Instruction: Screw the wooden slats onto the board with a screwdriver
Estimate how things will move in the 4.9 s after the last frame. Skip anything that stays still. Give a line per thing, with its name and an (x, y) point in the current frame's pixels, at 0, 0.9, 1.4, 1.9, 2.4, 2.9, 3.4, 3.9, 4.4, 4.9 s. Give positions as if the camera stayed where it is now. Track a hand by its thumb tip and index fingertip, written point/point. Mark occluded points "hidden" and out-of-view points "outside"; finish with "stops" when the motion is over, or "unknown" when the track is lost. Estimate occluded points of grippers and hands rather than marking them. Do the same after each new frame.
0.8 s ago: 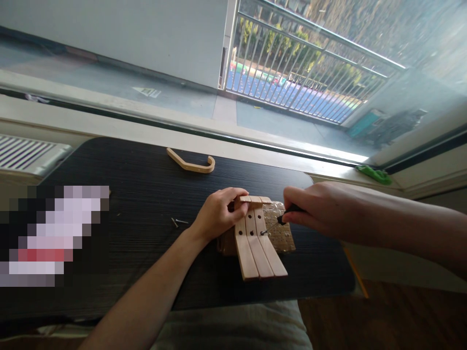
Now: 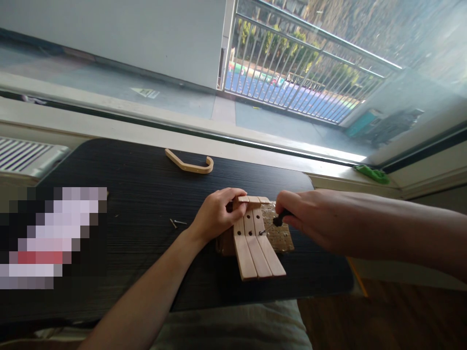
right hand: (296, 221)/(297, 226) (284, 219)/(282, 220) (283, 226)/(283, 231) (287, 226)/(285, 228) (288, 225)/(288, 229) (283, 223)/(289, 229) (286, 225)/(277, 226) (285, 225)/(284, 227) (286, 223)/(285, 227) (281, 221)/(289, 224)

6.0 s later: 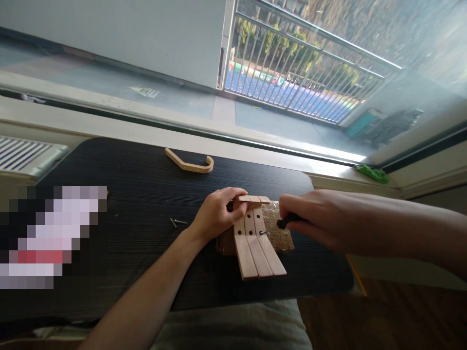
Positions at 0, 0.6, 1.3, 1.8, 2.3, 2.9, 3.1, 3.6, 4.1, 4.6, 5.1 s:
right hand: (292, 224)/(302, 227) (279, 219)/(294, 223) (280, 227)/(278, 230) (296, 228)/(291, 227) (297, 224)/(291, 234) (285, 227)/(280, 231) (286, 226)/(277, 230) (289, 227)/(278, 220) (287, 224)/(284, 225) (300, 225)/(287, 228) (289, 226)/(294, 232)

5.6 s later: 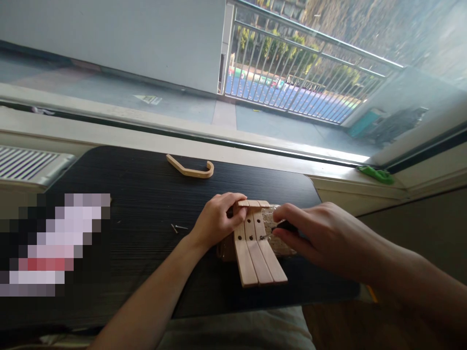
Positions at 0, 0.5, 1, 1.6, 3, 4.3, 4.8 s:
small black-handled screwdriver: (279, 227) (282, 225) (277, 200) (284, 192) (277, 192) (280, 192) (282, 195)
left hand: (243, 208)/(247, 202) (249, 207)/(247, 200) (250, 193)/(243, 192) stops
right hand: (278, 229)/(279, 229) (286, 223)/(262, 203) (274, 195)/(264, 195) (291, 189)/(275, 187) (282, 190)/(276, 184) (287, 193)/(285, 192) (289, 193)/(290, 199)

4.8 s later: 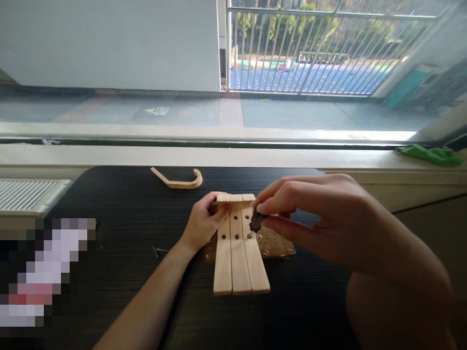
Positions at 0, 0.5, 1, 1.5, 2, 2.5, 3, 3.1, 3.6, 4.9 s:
small black-handled screwdriver: (256, 220) (257, 216) (257, 223) (259, 222) (257, 233) (266, 243) (267, 243) (267, 243) (264, 243) (258, 245)
left hand: (234, 205)/(230, 203) (234, 205)/(230, 203) (233, 205)/(230, 203) (233, 206)/(230, 203) (238, 216)/(232, 207) (237, 218)/(234, 213) (236, 218)/(234, 212) (237, 219)/(234, 212) (240, 223)/(233, 213) (230, 217)/(233, 214)
right hand: (266, 216)/(267, 225) (263, 214)/(265, 215) (274, 220)/(269, 226) (275, 218)/(268, 221) (285, 236)/(255, 233) (311, 246)/(263, 242) unknown

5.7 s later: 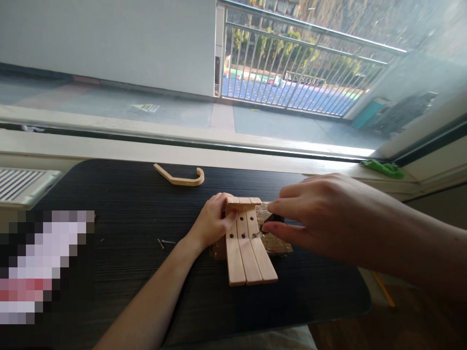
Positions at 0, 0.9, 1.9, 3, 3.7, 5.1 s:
right hand: (275, 221)/(289, 228) (274, 227)/(259, 233) (275, 229)/(268, 230) (267, 225)/(251, 209) (279, 223)/(263, 217) (279, 227)/(272, 220)

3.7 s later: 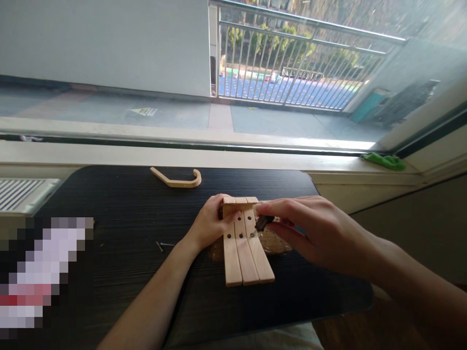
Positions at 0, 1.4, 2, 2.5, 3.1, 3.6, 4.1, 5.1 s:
right hand: (273, 222)/(256, 217) (273, 227)/(265, 220) (272, 228)/(268, 230) (268, 229)/(268, 231) (271, 229)/(270, 222) (269, 229)/(270, 221) (263, 229)/(262, 223) (287, 229)/(292, 236)

